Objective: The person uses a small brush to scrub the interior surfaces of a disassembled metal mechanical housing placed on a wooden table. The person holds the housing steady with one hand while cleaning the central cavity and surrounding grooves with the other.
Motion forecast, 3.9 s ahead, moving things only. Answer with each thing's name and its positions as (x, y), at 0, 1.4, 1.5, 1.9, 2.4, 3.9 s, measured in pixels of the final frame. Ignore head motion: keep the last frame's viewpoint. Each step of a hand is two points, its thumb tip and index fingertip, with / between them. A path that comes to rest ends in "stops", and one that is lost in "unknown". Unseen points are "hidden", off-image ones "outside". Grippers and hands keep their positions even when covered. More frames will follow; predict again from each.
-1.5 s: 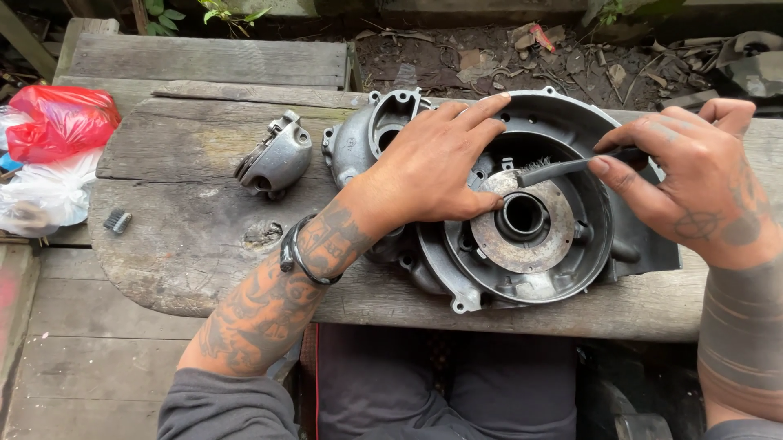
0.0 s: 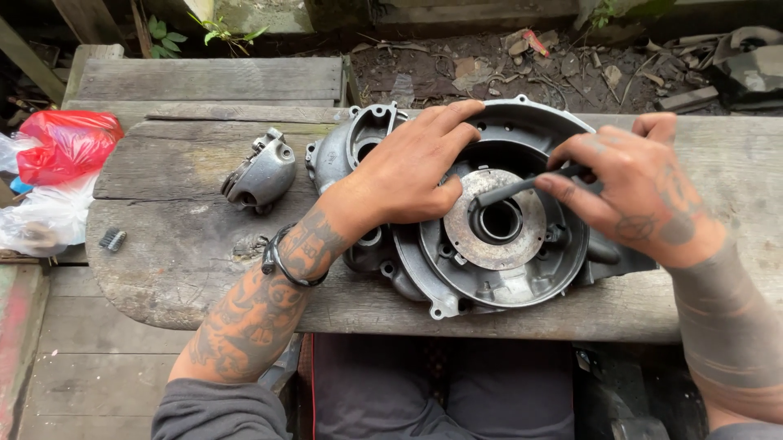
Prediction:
small dark-handled scrub brush: (526, 186) (545, 163) (535, 174) (527, 183) (554, 168) (551, 176)
left hand: (448, 177)/(474, 141) (476, 200)/(473, 141) (481, 207)/(475, 139) (474, 203)/(472, 140) (470, 200)/(475, 137) (449, 208)/(492, 189)
right hand: (540, 181)/(556, 168) (559, 158)/(589, 152) (546, 171)/(570, 166) (542, 180)/(568, 171) (565, 162)/(592, 155) (568, 175)/(596, 182)

